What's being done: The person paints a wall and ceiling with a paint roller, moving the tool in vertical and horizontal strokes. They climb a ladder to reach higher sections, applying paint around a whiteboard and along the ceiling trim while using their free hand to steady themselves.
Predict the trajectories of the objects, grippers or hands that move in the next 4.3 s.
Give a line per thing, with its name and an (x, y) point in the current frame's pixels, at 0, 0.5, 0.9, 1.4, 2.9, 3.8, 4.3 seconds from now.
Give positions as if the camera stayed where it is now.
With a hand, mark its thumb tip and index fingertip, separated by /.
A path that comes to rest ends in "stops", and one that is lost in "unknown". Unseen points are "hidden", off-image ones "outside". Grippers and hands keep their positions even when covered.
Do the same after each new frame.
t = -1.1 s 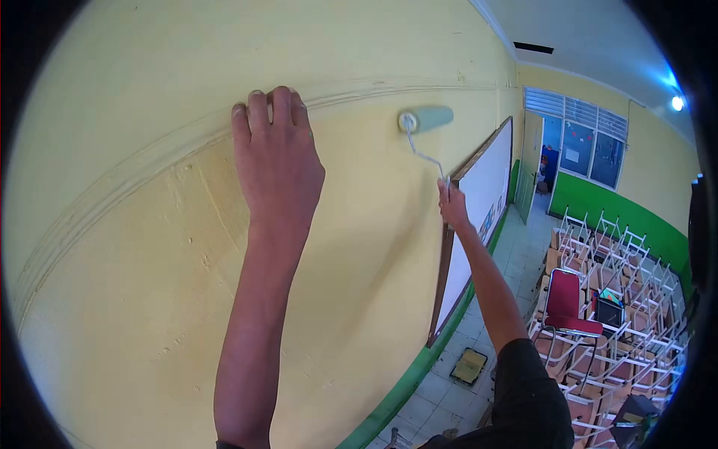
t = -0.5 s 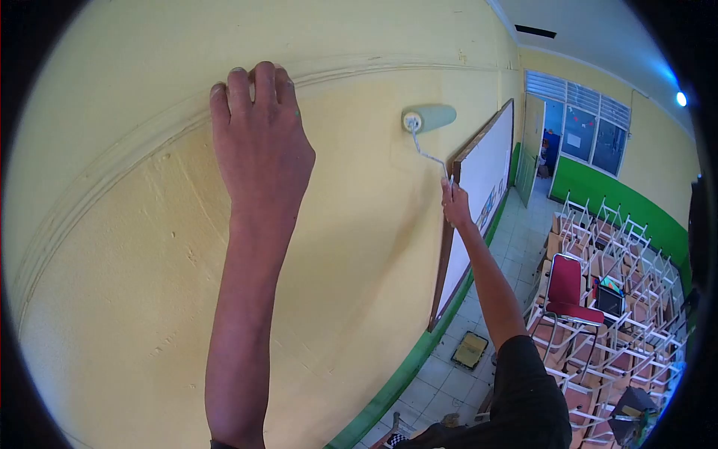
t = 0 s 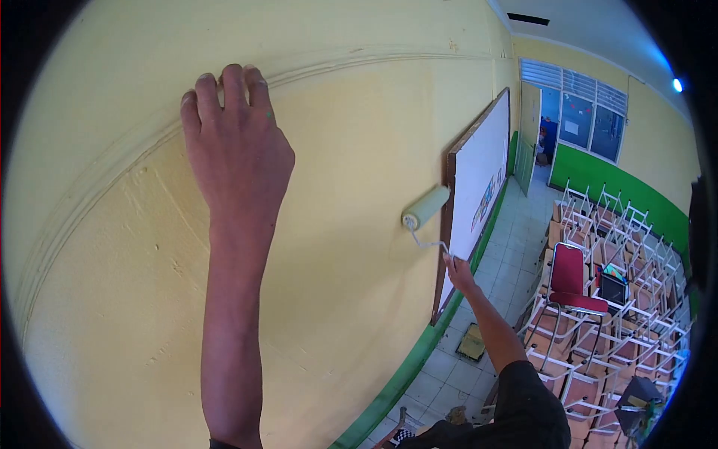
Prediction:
pale green paint roller: (424, 209) (426, 166) (427, 184) (427, 178) (386, 132) (278, 193) (362, 141)
left hand: (247, 118)/(247, 75) (248, 119)/(250, 76) (250, 118)/(252, 72) (257, 118)/(252, 75) (141, 170)/(139, 130) (155, 179)/(146, 137) (71, 283)/(52, 240)
right hand: (445, 256)/(448, 263) (453, 218)/(458, 229) (460, 227)/(465, 235) (455, 226)/(457, 232) (457, 163)/(467, 156) (390, 177)/(406, 159) (451, 146)/(461, 134)

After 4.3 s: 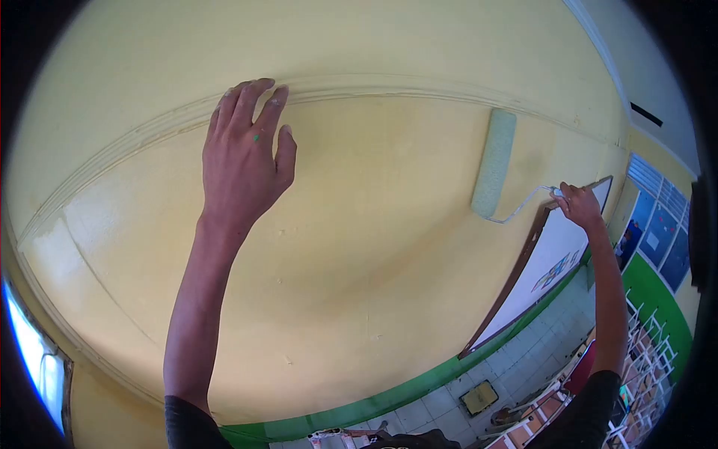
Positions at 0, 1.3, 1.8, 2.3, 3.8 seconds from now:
pale green paint roller: (494, 165) (223, 211) (412, 176) (300, 181) (396, 334)
left hand: (279, 127)/(284, 89) (323, 316)/(325, 291) (190, 369)/(188, 357) (280, 372)/(276, 357) (364, 423)/(359, 416)
right hand: (553, 197)/(562, 191) (355, 211)/(376, 195) (491, 209)/(505, 203) (399, 212)/(419, 203) (398, 381)/(401, 386)

